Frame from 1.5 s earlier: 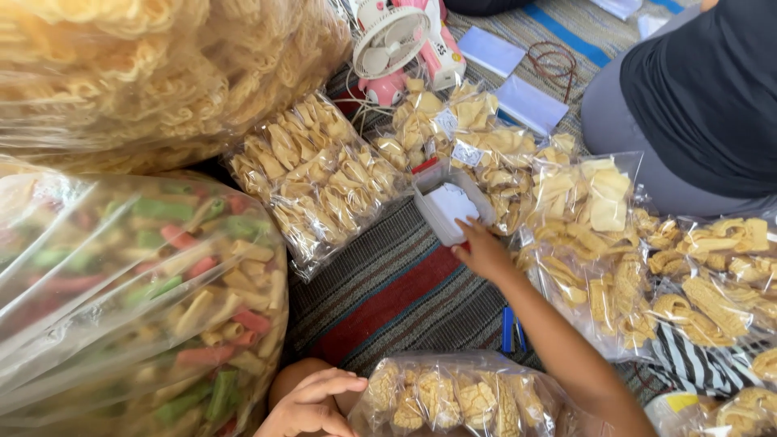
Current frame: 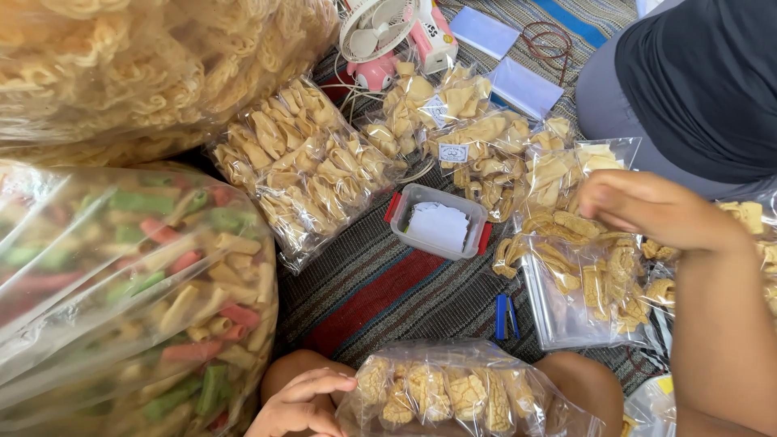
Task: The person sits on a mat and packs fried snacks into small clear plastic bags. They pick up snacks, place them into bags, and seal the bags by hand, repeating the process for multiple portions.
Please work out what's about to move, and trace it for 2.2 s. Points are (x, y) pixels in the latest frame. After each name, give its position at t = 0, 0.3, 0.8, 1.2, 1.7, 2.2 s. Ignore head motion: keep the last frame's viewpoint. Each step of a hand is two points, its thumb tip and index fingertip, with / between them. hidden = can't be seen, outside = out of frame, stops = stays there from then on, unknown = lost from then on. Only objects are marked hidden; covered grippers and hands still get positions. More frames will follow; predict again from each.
clear plastic bag with a row of fried crackers: (455, 391) (450, 388) (439, 375) (438, 372) (455, 386) (453, 389)
white printed paper label: hidden hidden hidden hidden (443, 228) (588, 299)
left hand: (328, 435)/(339, 436) outside/(328, 433) (310, 427)/outside (314, 423)/(327, 436) (336, 423)/(343, 416) (330, 406)/(342, 400)
right hand: (600, 192)/(590, 223) (473, 183)/(467, 198) (428, 238)/(427, 216) (431, 233)/(432, 216) (462, 229)/(460, 222) (639, 306)/(623, 296)

